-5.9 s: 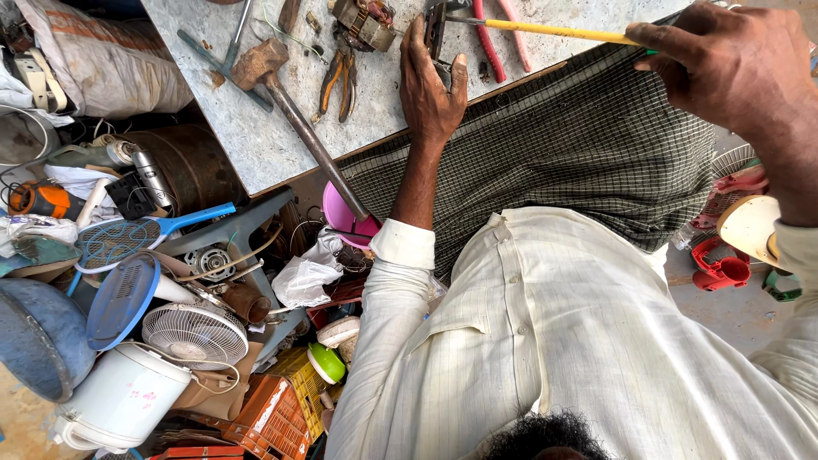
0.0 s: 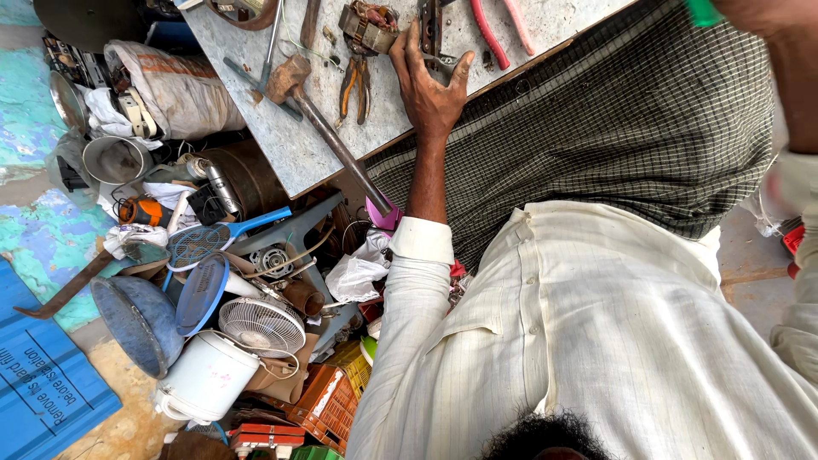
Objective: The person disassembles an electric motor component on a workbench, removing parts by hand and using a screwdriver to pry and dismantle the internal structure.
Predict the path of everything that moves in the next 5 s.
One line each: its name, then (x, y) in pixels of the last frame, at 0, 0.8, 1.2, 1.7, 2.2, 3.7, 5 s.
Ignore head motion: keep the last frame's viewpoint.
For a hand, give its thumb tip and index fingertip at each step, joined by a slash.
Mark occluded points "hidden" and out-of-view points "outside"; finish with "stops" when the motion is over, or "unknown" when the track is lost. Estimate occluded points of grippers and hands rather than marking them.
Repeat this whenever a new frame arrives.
yellow screwdriver with green handle: hidden (585, 66) (562, 100) (560, 94) (560, 97) (581, 77) (614, 31)
dark metal motor bracket: (432, 32) (433, 30) (432, 33) (433, 31) (434, 34) (438, 49) (440, 24)

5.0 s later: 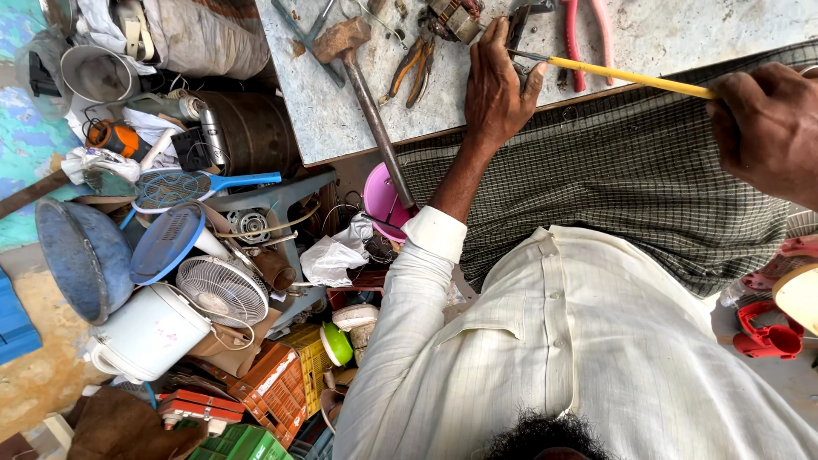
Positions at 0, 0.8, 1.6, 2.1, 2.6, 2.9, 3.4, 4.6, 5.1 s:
yellow screwdriver with green handle: (684, 88) (687, 59) (682, 49) (694, 41) (702, 43) (695, 43) (691, 54) (669, 79) (680, 70)
left hand: (545, 67)/(503, 23) (549, 61)/(504, 16) (551, 62)/(504, 17) (555, 62)/(507, 18) (563, 65)/(510, 17) stops
right hand: (715, 110)/(723, 94) (718, 72)/(745, 67) (699, 56)/(722, 60) (682, 55)/(712, 55) (675, 61)/(701, 46) (684, 57)/(684, 44) (677, 73)/(679, 58) (655, 91)/(663, 74) (664, 87)/(669, 71)

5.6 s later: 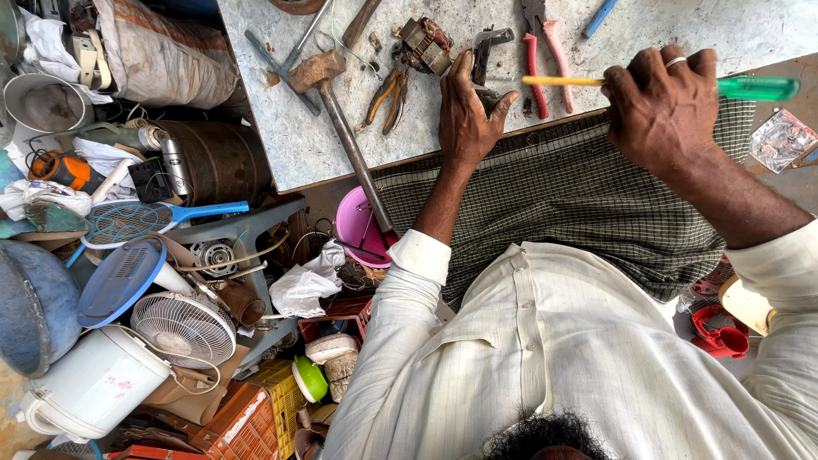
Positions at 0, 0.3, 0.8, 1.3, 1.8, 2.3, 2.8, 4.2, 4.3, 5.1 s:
yellow screwdriver with green handle: (626, 84) (652, 74) (690, 59) (631, 83) (610, 130) (610, 157) (595, 97) (598, 135) (595, 135) (585, 136)
dark metal motor bracket: (484, 59) (482, 56) (492, 63) (475, 69) (494, 68) (467, 92) (470, 94) (479, 64) (481, 64) (495, 68)
red-handled pliers: (541, 47) (541, 47) (541, 47) (541, 47) (541, 47) (541, 47) (561, 30) (604, 47) stops
left hand: (519, 99)/(468, 55) (513, 94)/(475, 55) (503, 91)/(475, 66) (464, 72)/(446, 43) (488, 72)/(487, 37) (462, 96)/(446, 67) (462, 94)/(448, 65) (487, 75)/(474, 46) (487, 78)/(476, 47) (506, 85)/(500, 54)
right hand: (614, 94)/(624, 87) (650, 76)/(654, 75) (685, 37)/(682, 24) (622, 142)/(624, 101) (646, 187)/(656, 154) (640, 196)/(630, 168) (627, 148)/(622, 120) (648, 177)/(635, 150) (644, 177)/(632, 151) (640, 174)/(622, 156)

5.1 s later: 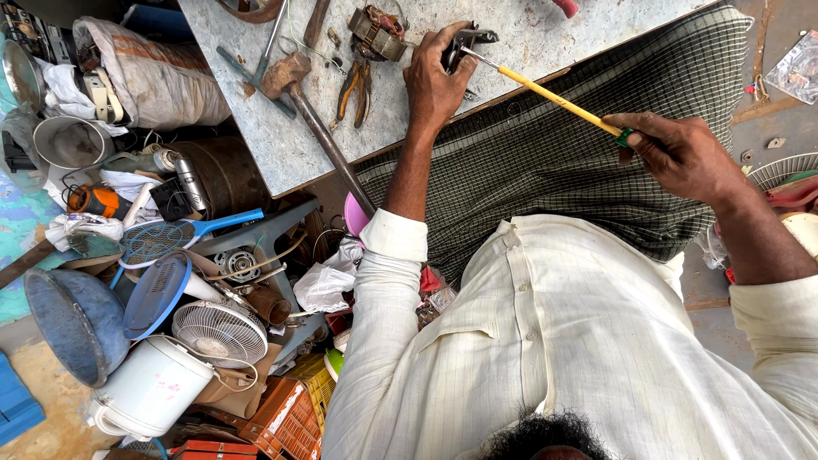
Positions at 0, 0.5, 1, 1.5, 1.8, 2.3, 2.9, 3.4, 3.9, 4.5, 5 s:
yellow screwdriver with green handle: (565, 103) (574, 100) (602, 72) (602, 71) (612, 62) (623, 57) (623, 42) (626, 38) (619, 40) (617, 61) (614, 66)
right hand: (628, 136)/(609, 118) (638, 130)/(616, 114) (659, 99)/(646, 81) (658, 102)/(640, 78) (670, 89)/(638, 67) (668, 76)/(682, 64) (640, 66)/(667, 44) (639, 55)/(658, 48) (628, 52)/(640, 42) (628, 77)/(631, 55) (620, 82)/(621, 57)

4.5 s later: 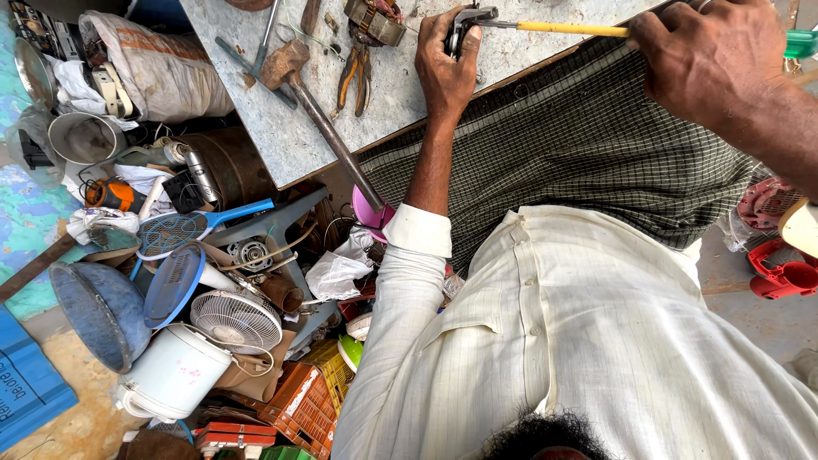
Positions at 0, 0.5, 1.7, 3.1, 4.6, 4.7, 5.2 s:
left hand: (478, 32)/(465, 12) (479, 34)/(465, 12) (481, 35)/(465, 16) (478, 33)/(449, 19) (503, 61)/(442, 8) (503, 62)/(444, 9) (493, 64)/(432, 10)
right hand: (649, 50)/(653, 26) (641, 57)/(641, 29) (626, 43)/(645, 30) (635, 30)/(630, 10) outside outside/(584, 2) (483, 40)/(492, 31)

